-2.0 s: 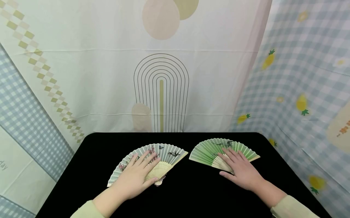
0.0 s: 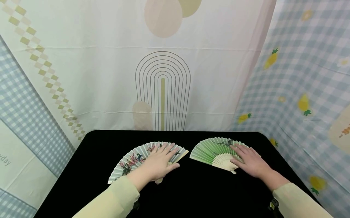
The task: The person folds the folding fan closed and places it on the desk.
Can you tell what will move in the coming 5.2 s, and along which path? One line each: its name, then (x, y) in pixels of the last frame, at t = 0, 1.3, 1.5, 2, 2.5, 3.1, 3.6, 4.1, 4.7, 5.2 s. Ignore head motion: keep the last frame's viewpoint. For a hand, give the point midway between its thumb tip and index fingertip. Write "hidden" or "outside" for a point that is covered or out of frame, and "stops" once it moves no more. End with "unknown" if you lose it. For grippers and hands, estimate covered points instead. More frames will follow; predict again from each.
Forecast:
right hand: (232, 153) (239, 150) (240, 149) (243, 148) (246, 149) (247, 149) (247, 150) (247, 150) (247, 149) (248, 145)

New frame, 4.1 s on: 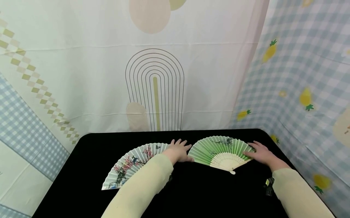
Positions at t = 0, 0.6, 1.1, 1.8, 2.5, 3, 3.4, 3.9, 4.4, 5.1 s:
green folding fan: (224, 151) (224, 151) (224, 151) (225, 152) (226, 156) (226, 156) (227, 157) (228, 156) (229, 154) (227, 152)
right hand: (247, 148) (247, 147) (247, 143) (249, 141) (250, 144) (249, 142) (248, 142) (251, 141) stops

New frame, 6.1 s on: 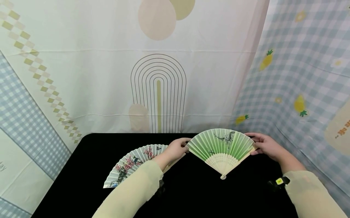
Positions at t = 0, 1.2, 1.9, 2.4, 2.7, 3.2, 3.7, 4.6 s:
green folding fan: (221, 150) (221, 146) (218, 143) (216, 140) (217, 139) (217, 137) (216, 137) (214, 140)
left hand: (192, 143) (191, 139) (186, 137) (184, 136) stops
right hand: (249, 139) (250, 138) (249, 136) (250, 133) (250, 132) (251, 130) (250, 129) (245, 129)

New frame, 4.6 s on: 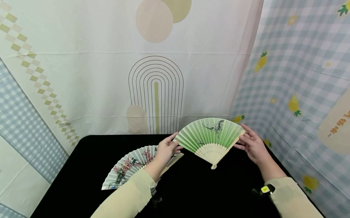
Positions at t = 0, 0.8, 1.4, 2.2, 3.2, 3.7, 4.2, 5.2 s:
green folding fan: (211, 140) (209, 143) (208, 145) (207, 147) (207, 149) (206, 150) (205, 150) (203, 149)
right hand: (242, 128) (237, 130) (235, 130) (232, 131) (228, 133) (227, 133) (224, 134) (223, 133)

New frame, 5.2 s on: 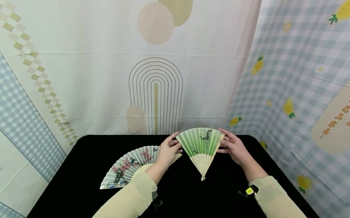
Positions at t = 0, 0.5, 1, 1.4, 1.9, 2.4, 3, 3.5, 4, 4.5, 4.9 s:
right hand: (220, 133) (218, 134) (218, 134) (217, 134) (217, 135) (216, 137) (212, 139) (212, 139) (211, 140) stops

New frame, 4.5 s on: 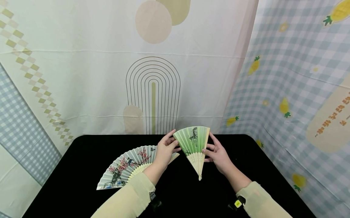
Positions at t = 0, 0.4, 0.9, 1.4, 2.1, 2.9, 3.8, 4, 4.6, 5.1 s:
green folding fan: (194, 148) (194, 149) (192, 150) (191, 151) (191, 153) (191, 155) (189, 156) stops
right hand: (207, 140) (206, 141) (204, 141) (202, 142) (199, 144) (198, 146) (194, 147) (194, 148) (192, 148) (191, 148)

